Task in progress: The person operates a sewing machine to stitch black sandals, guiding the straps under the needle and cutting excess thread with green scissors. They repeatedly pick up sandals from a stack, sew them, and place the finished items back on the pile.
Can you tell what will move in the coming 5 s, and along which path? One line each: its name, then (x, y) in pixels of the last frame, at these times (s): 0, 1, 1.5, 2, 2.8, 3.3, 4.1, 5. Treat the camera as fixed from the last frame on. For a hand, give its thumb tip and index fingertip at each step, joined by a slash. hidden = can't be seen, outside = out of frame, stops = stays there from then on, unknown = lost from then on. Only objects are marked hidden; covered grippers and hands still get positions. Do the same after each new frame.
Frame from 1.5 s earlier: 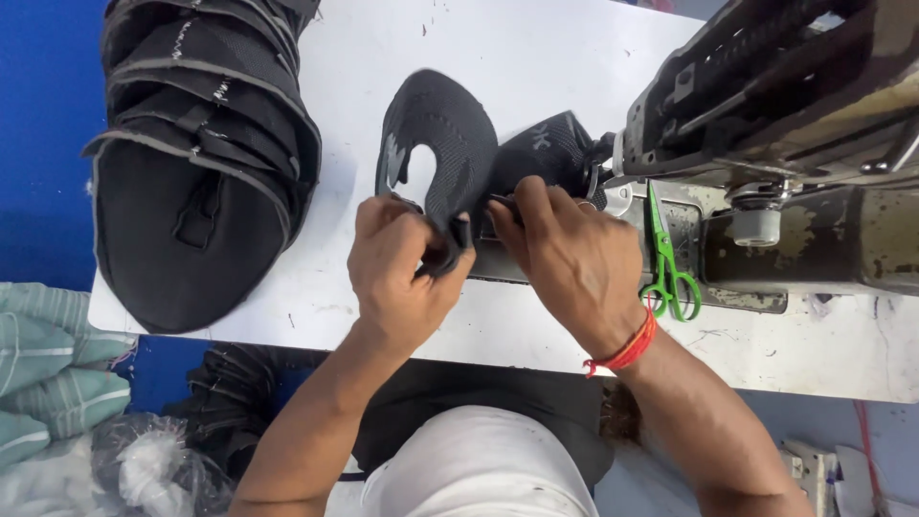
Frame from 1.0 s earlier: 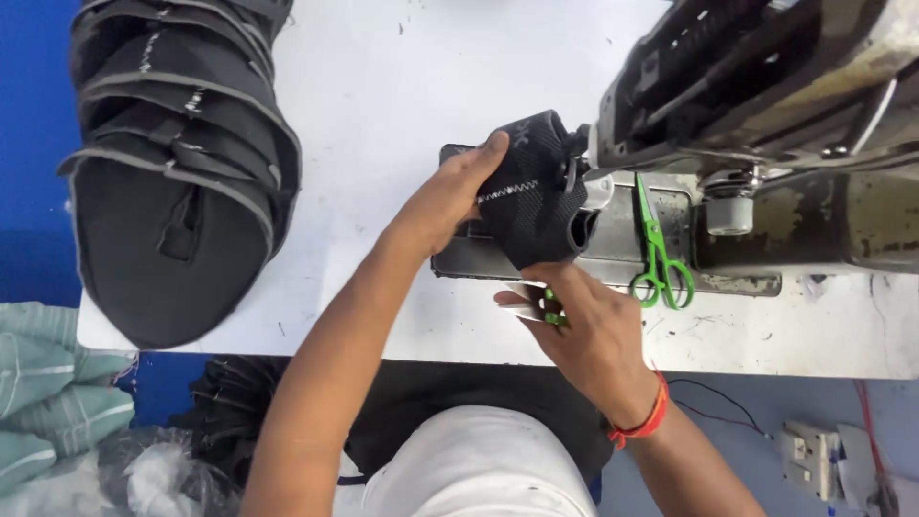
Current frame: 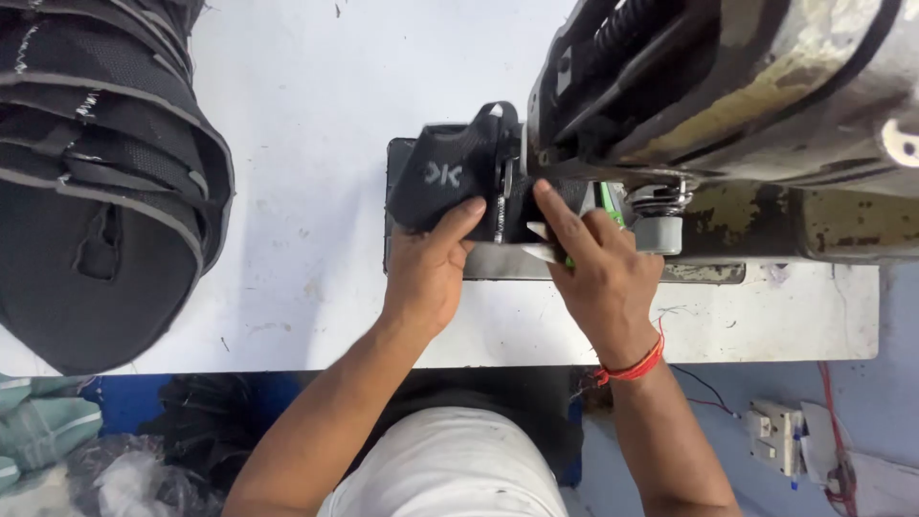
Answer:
black knit shoe upper: (474, 180) (513, 116) (477, 177) (475, 265) (538, 275) (536, 283) (530, 261) (514, 271)
small green thread snips: (553, 247) hidden hidden hidden (581, 373) (589, 350) (601, 345) (617, 191)
left hand: (479, 204)/(473, 174) (513, 128)/(513, 62) (524, 115)/(620, 97) (514, 259)/(478, 242) (538, 281)/(523, 231) (528, 284)/(531, 265) (524, 245)/(511, 249) (514, 236)/(499, 244)

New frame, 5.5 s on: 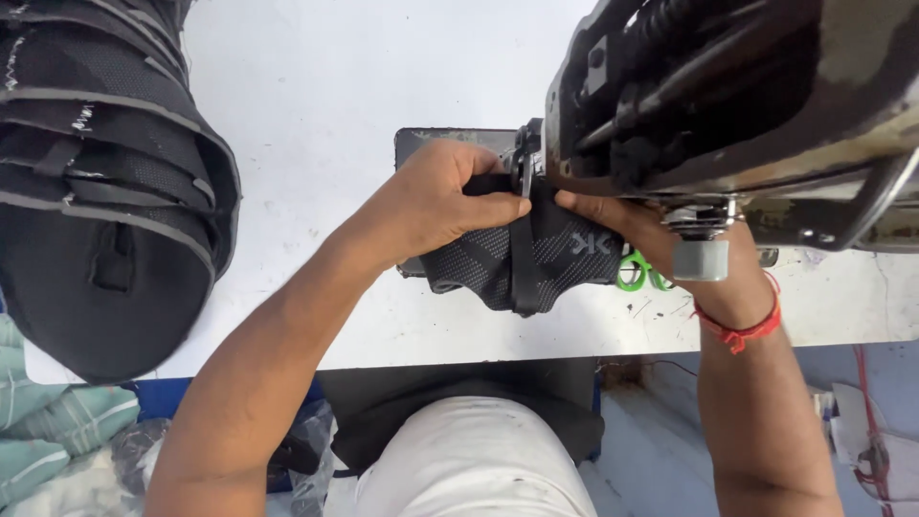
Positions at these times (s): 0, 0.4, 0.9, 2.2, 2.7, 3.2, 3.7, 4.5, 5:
black knit shoe upper: (520, 251) (524, 244) (521, 240) (510, 215) (512, 215) (510, 221) (503, 205) (514, 225) (496, 188)
small green thread snips: hidden hidden hidden (550, 327) (539, 333) (602, 291) (609, 235) (593, 252) (583, 262)
left hand: (523, 207)/(513, 207) (520, 211)/(512, 204) (519, 209)/(516, 198) (495, 262)/(482, 194) (505, 250)/(483, 202) (509, 266)/(485, 206) (517, 212)/(493, 160) (496, 130)/(469, 81) (515, 207)/(517, 160)
right hand: (571, 210)/(568, 183) (586, 207)/(570, 179) (598, 200)/(585, 168) (530, 281)/(518, 261) (521, 304)/(515, 266) (556, 260)/(563, 225) (575, 205)/(579, 182) (616, 192)/(602, 199) (572, 240)/(556, 189)

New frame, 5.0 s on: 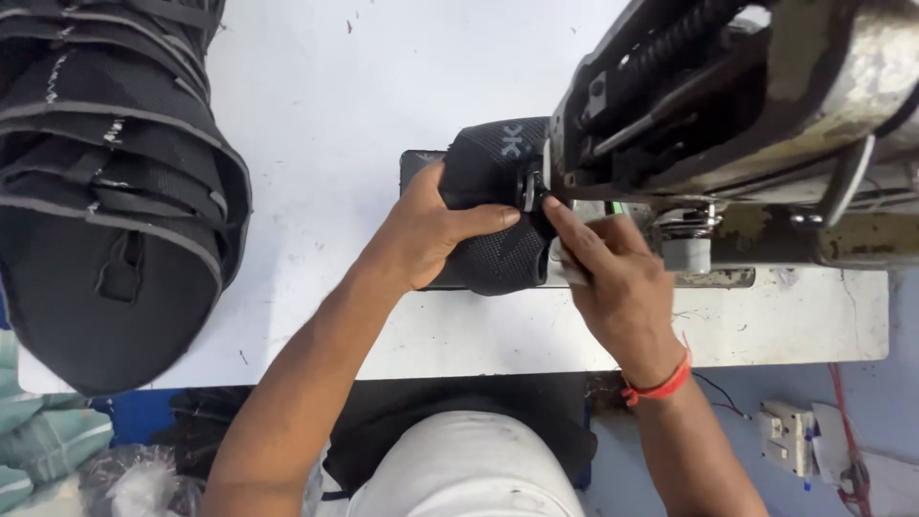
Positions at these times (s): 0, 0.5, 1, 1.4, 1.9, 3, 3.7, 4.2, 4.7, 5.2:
black knit shoe upper: (495, 201) (487, 205) (488, 206) (495, 205) (486, 223) (482, 152) (484, 114) (462, 123) stops
black knit shoe upper: (108, 294) (108, 294) (108, 294) (108, 294) (108, 294) (108, 294) (108, 294) (48, 289) (49, 276) (170, 336)
small green thread snips: (574, 267) (562, 252) (563, 249) (570, 254) (569, 300) (571, 238) (568, 277) (541, 276) (535, 275) (552, 313)
left hand: (513, 217)/(513, 177) (506, 211)/(506, 179) (503, 209)/(505, 179) (475, 154)/(487, 142) (487, 262)/(490, 246) (492, 194)/(494, 184) (493, 179)/(499, 190) (123, 179)/(160, 215) (152, 176)/(170, 204) (207, 340)/(203, 342)
right hand: (564, 249)/(549, 202) (572, 257)/(547, 190) (560, 251)/(546, 186) (573, 257)/(556, 190) (541, 263)/(544, 232) (587, 232)/(557, 184) (541, 275)/(555, 233) (531, 275)/(532, 260) (521, 267)/(528, 260) (507, 296)/(513, 273)

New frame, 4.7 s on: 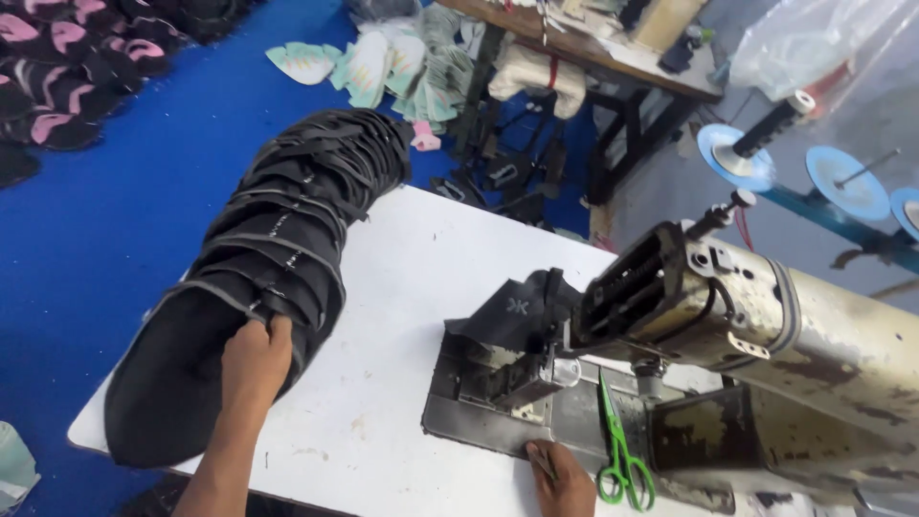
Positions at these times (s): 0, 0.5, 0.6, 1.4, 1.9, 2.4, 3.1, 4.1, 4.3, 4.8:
black knit shoe upper: (175, 371) (275, 430) (372, 470) (523, 500) outside (547, 455) (536, 423) (544, 394) (539, 397) (535, 400)
small green thread snips: (543, 462) (563, 489) outside (605, 506) (632, 496) (615, 419) hidden (582, 490) (630, 478) outside
left hand: (281, 315)/(274, 337) (303, 439)/(288, 445) (371, 494)/(372, 471) (500, 459)/(493, 456) (549, 467)/(537, 467) (550, 457)/(524, 432) (536, 410)/(525, 380) (533, 424)/(531, 380) (544, 428)/(532, 386) (532, 446)/(525, 389)
right hand: (531, 451)/(537, 446) (526, 467)/(532, 446) (509, 516)/(531, 453) outside outside/(603, 487) (573, 442)/(601, 409) (627, 389)/(591, 382) (556, 466)/(556, 425) (582, 431)/(585, 413) (549, 488)/(549, 468)

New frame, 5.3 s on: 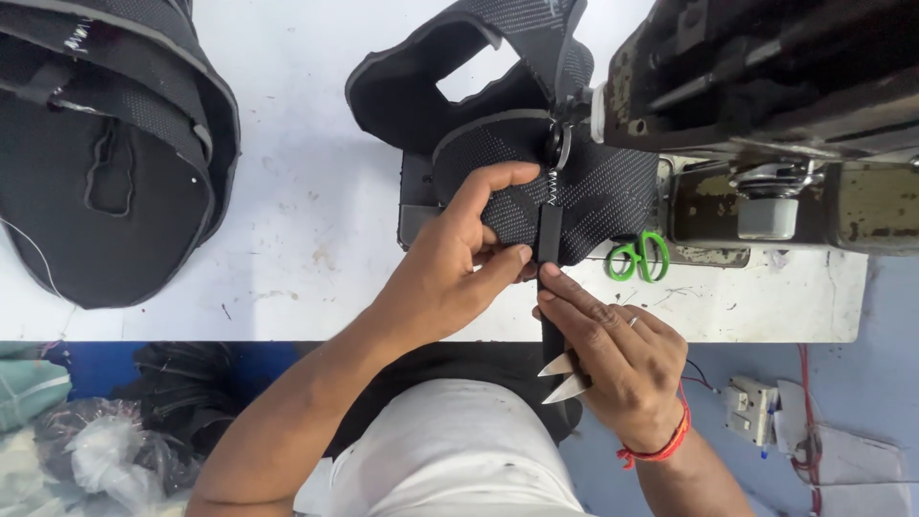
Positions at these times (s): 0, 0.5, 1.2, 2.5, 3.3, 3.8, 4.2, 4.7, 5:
black knit shoe upper: (546, 187) (547, 181) (545, 187) (542, 215) (510, 223) (540, 161) (531, 162) (532, 148) (551, 169)
small green thread snips: (567, 376) (559, 371) (636, 248) hidden hidden hidden (605, 241) (601, 234) (597, 234)
left hand: (522, 249)/(531, 169) (533, 248)/(530, 172) (547, 228)/(533, 150) (565, 173)/(542, 98) (544, 139)/(538, 103) (531, 157)/(528, 128) (531, 170)/(527, 139) (544, 152)/(539, 120) (457, 141)/(441, 153)
right hand: (550, 313)/(550, 289) (539, 315)/(545, 288) (591, 208)/(604, 179) (639, 155)/(615, 133) (629, 178)/(601, 171) (690, 162)/(722, 145) (610, 231)/(590, 161) (603, 220)/(599, 155) (596, 227)/(595, 166)

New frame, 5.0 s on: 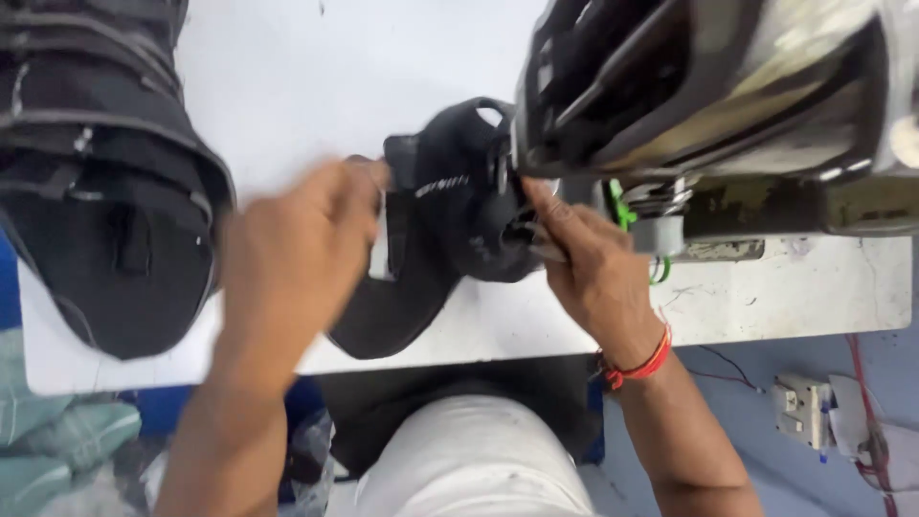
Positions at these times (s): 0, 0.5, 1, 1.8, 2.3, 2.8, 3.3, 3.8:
black knit shoe upper: (395, 273) (382, 265) (294, 143) outside hidden hidden hidden hidden
black knit shoe upper: (477, 190) (495, 209) (432, 216) (432, 216) (468, 198) (438, 209) (452, 223) (454, 212)
small green thread snips: (543, 241) (557, 223) (532, 294) (481, 283) (525, 271) (510, 285) (532, 296) (542, 287)
left hand: (384, 179)/(379, 191) (424, 167)/(384, 180) (309, 167)/(244, 209) (303, 99)/(149, 1) (457, 227)/(454, 159) (467, 236)/(469, 206) (492, 244)/(481, 198) (461, 249)/(464, 219)
right hand: (546, 235)/(525, 180) (569, 224)/(547, 150) (507, 293)/(510, 206) (436, 291)/(485, 249) (494, 277)/(529, 220) (518, 282)/(497, 200) (528, 295)/(523, 205) (535, 273)/(533, 210)

